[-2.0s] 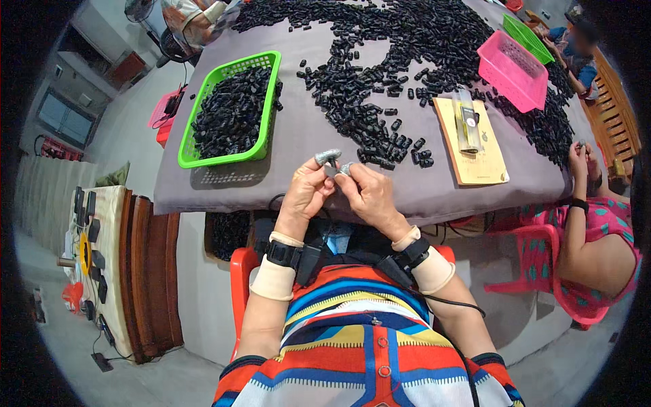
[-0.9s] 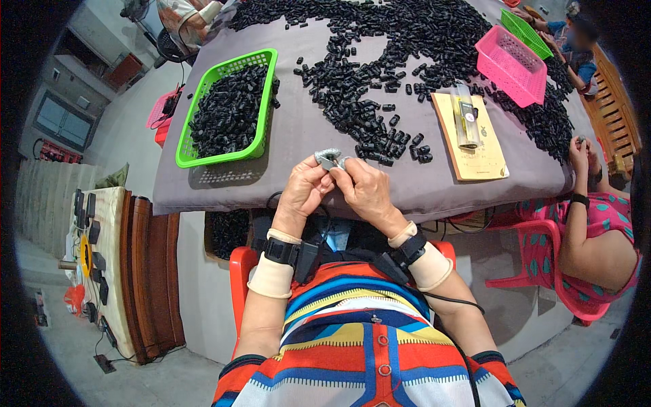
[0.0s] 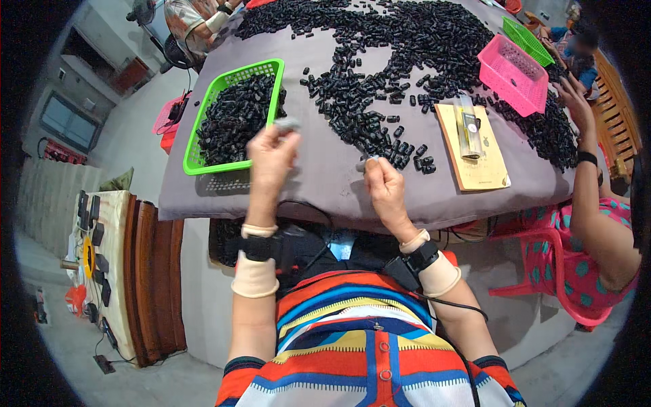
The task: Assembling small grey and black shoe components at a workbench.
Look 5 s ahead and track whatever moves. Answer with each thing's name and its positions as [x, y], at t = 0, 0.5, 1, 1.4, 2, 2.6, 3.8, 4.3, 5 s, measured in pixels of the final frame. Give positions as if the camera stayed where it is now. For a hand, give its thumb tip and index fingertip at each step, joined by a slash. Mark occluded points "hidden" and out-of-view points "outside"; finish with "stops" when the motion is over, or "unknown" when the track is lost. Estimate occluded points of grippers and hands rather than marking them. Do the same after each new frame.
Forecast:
small trimming knife: [366, 166] [381, 166] [371, 172] [364, 169] [342, 179] stops
small black plastic component: hidden [367, 170] [363, 179] [357, 175] [335, 169] stops
left hand: [294, 137]/[292, 124] [367, 174]/[359, 167] [363, 184]/[357, 180] [355, 178]/[352, 170] [329, 171]/[335, 160] [330, 174]/[335, 160] [329, 174]/[335, 163] stops
right hand: [366, 164]/[369, 179] [389, 151]/[383, 169] [376, 159]/[377, 174] [369, 162]/[373, 174] [347, 182]/[357, 184] [344, 183]/[354, 185] stops

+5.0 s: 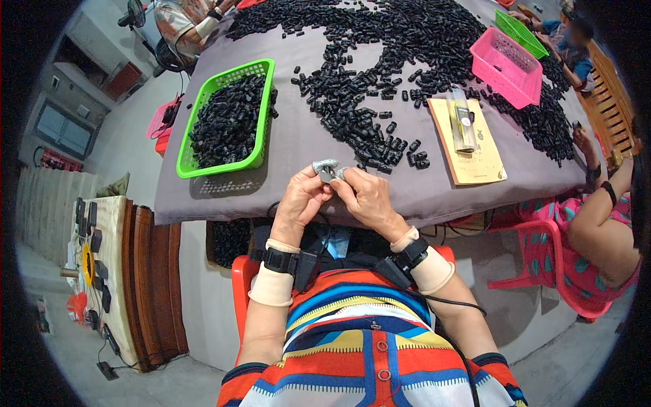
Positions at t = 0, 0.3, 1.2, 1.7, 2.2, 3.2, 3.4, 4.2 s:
small trimming knife: [332, 179] [331, 179] [330, 181] [330, 178] [342, 172] [349, 173] [324, 159] hidden
left hand: [324, 174]/[330, 164] [324, 175]/[330, 164] [323, 174]/[330, 166] [324, 173]/[331, 164] [331, 173]/[335, 166] [147, 172]/[149, 173] [131, 200]/[136, 203] [192, 151]/[198, 144]
right hand: [335, 182]/[346, 184] [335, 182]/[344, 184] [335, 183]/[346, 187] [334, 180]/[345, 184] [344, 176]/[353, 182] [338, 180]/[350, 171] [331, 167]/[335, 159] [268, 137]/[277, 134]

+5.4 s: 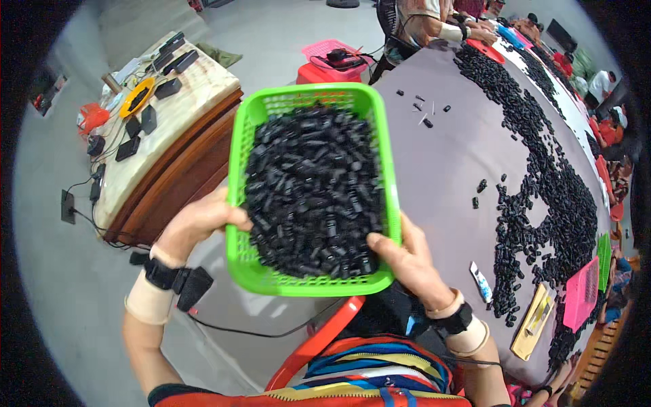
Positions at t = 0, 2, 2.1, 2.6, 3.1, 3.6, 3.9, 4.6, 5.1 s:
green plastic basket: [312, 190] [290, 196] [290, 195] [289, 192] [286, 189] [284, 186] [283, 184] [282, 183] [283, 179]
left hand: [245, 227]/[260, 208] [264, 200]/[271, 189] [265, 199]/[271, 187] [268, 187]/[273, 174] [273, 181]/[276, 168] [273, 179]/[276, 165] [269, 177]/[273, 163] [277, 183]/[277, 167] [278, 180]/[278, 166]
right hand: [372, 236]/[371, 209] [362, 248]/[347, 225] [362, 249]/[348, 225] stops

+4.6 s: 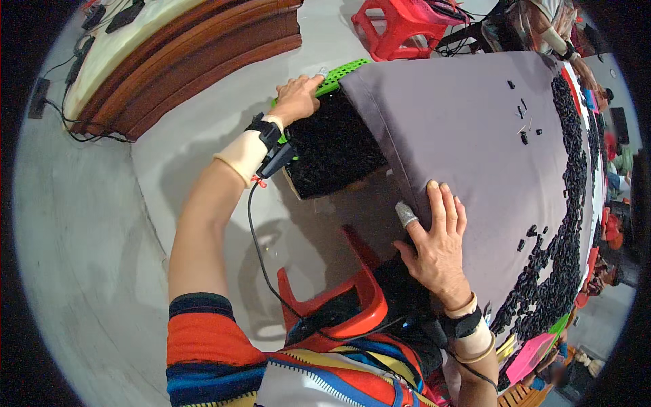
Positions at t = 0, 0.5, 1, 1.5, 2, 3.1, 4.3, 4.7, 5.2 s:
green plastic basket: [317, 104] [322, 99] [320, 96] [327, 96] [322, 89] [333, 90] [321, 100] [320, 95] [334, 90]
left hand: [312, 101]/[320, 82] [315, 99]/[323, 81] [310, 100]/[317, 81] [321, 101]/[329, 79] [298, 90]/[308, 74] [325, 94]/[334, 72] [295, 81]/[301, 65] [302, 78]/[307, 61] [332, 93]/[337, 76]

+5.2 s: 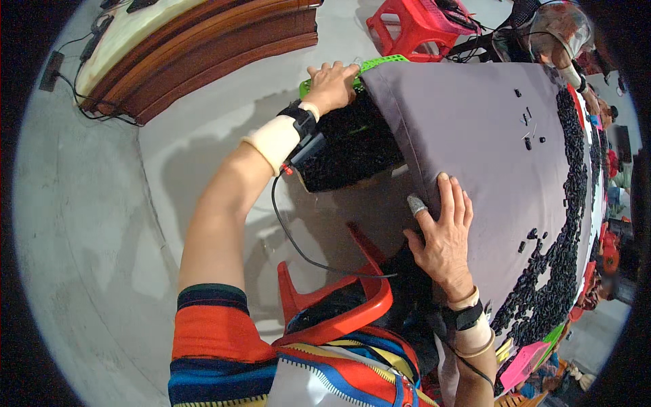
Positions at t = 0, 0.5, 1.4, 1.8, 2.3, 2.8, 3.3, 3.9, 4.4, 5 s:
green plastic basket: [351, 86] [349, 90] [353, 85] [351, 85] [348, 84] [340, 89] [315, 88] [252, 152] [282, 178] [338, 193]
left hand: [349, 90]/[355, 74] [350, 96]/[354, 86] [355, 95]/[356, 84] [364, 93]/[359, 79] [354, 93]/[357, 80] [327, 75]/[329, 62] [271, 90]/[283, 80] [208, 177]/[217, 162] [237, 201]/[247, 180] [299, 196]/[309, 185]
right hand: [415, 234]/[418, 207] [415, 234]/[418, 209] [414, 234]/[418, 209] [414, 235]/[417, 209] [413, 234]/[416, 208] [414, 233]/[417, 207] [412, 235]/[414, 209] [414, 230]/[419, 204] [424, 235]/[430, 221] [436, 263]/[445, 244]

